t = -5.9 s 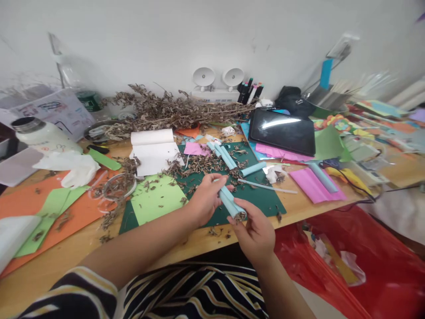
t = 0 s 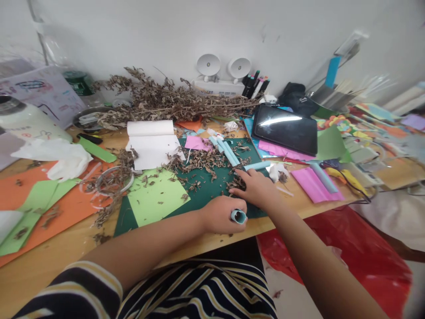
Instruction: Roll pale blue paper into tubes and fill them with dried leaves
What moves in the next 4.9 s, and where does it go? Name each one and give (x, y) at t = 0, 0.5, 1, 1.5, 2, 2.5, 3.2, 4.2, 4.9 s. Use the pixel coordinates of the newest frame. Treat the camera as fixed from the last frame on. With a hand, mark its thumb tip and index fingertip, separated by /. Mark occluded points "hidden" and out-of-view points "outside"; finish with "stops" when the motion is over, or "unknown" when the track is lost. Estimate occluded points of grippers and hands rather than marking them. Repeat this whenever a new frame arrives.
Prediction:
pale blue paper tube: (239, 217) (237, 213) (235, 203) (233, 203) (234, 204) (233, 203) (235, 204) (239, 204) (239, 205)
pinch of dried leaves: (234, 184) (234, 181) (253, 171) (233, 200) (231, 201) (230, 200) (232, 201) (236, 205) (234, 204)
left hand: (243, 221)/(238, 220) (243, 218)/(237, 216) (243, 211)/(236, 210) (246, 214)/(243, 208) (244, 213)/(245, 207) (246, 213)/(239, 210) stops
right hand: (233, 186)/(238, 170) (234, 181)/(233, 178) (252, 177)/(254, 174) (242, 207)/(235, 204) (241, 202)/(233, 202) (245, 207)/(235, 202) (249, 210)/(240, 206) (269, 202)/(257, 202) (245, 206)/(242, 201)

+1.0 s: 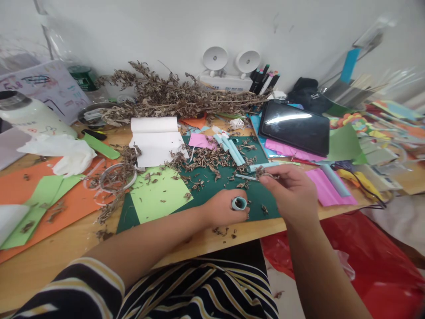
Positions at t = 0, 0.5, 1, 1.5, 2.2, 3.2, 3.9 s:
pinch of dried leaves: (260, 172) (237, 203) (235, 204) (235, 203) (237, 203) stops
left hand: (247, 212)/(240, 211) (250, 216)/(247, 210) (248, 215)/(249, 209) (250, 215)/(243, 211) stops
right hand: (258, 178)/(260, 174) (247, 209)/(239, 206) (246, 203)/(237, 203) (250, 210)/(239, 204) (254, 213)/(244, 209) (277, 205)/(264, 205) (250, 208)/(247, 203)

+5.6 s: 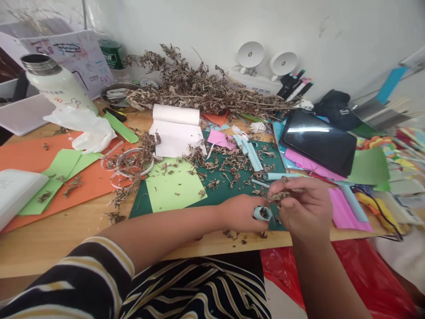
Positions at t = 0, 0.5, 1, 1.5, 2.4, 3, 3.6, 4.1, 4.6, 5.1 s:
clump of dried leaves and stems: (279, 197) (270, 215) (269, 212) (265, 209) (265, 210) (269, 216) (265, 212) stops
right hand: (280, 199)/(289, 187) (274, 221)/(269, 206) (277, 217)/(268, 204) (274, 216)/(267, 213) (273, 215)/(269, 215) (269, 221)/(269, 214) (270, 219)/(268, 215) (277, 232)/(267, 219) (272, 225)/(264, 212) (270, 232)/(264, 224)

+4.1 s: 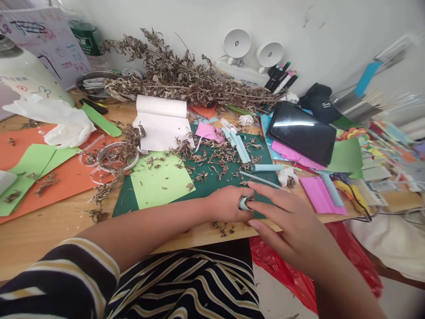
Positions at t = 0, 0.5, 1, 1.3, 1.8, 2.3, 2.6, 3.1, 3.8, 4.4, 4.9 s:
left hand: (253, 213)/(249, 209) (256, 215)/(250, 209) (257, 215)/(250, 209) (251, 213)/(247, 209) (252, 213)/(247, 209) (253, 215)/(249, 210) (254, 215)/(250, 211) (267, 204)/(246, 202) (257, 210)/(246, 204) stops
right hand: (259, 219)/(251, 207) (255, 212)/(248, 200) (253, 220)/(248, 212) (276, 207)/(268, 205) (264, 216)/(256, 203) (251, 220)/(247, 212) (265, 207)/(257, 201) (246, 218)/(250, 213) (252, 218)/(253, 204) (248, 216)/(249, 203) (246, 217)/(248, 206)

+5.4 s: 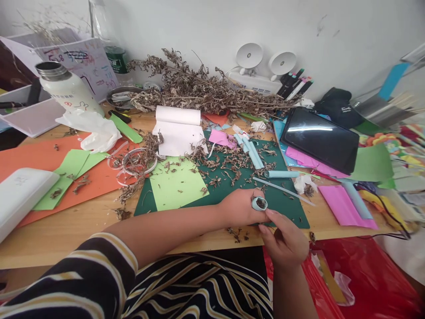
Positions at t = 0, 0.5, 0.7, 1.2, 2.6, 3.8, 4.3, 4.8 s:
pale blue paper tube: (260, 204) (263, 203) (263, 200) hidden (262, 208) (258, 204) (257, 207) (261, 220)
small bunch of dried leaves: hidden hidden hidden hidden (264, 173) (279, 208) (281, 216) hidden
left hand: (272, 217)/(257, 210) (279, 221)/(261, 210) (271, 216)/(268, 204) unknown
right hand: (263, 221)/(264, 212) (277, 215)/(286, 196) (251, 217)/(250, 202) (254, 197)/(253, 194) (269, 166)/(266, 168) (281, 201)/(274, 193) (279, 194)/(279, 199) (262, 204)/(262, 187)

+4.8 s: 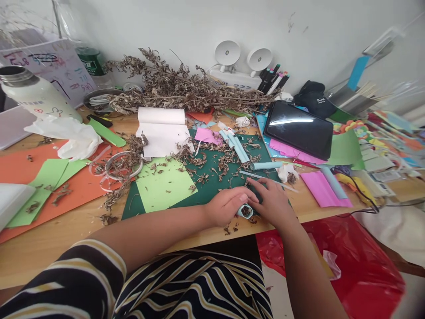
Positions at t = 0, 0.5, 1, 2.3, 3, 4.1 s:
pale blue paper tube: (245, 211) (247, 211) (241, 201) stops
pinch of dried leaves: hidden (251, 189) (245, 197) (241, 199) (243, 196) (244, 195)
left hand: (247, 193)/(257, 202) (247, 195)/(253, 211) (241, 183)/(249, 192) (242, 185)/(250, 194) stops
right hand: (249, 196)/(248, 180) (251, 187)/(248, 186) (249, 197)/(241, 194) (249, 207)/(242, 204) (248, 199)/(246, 200) (245, 211)/(239, 202)

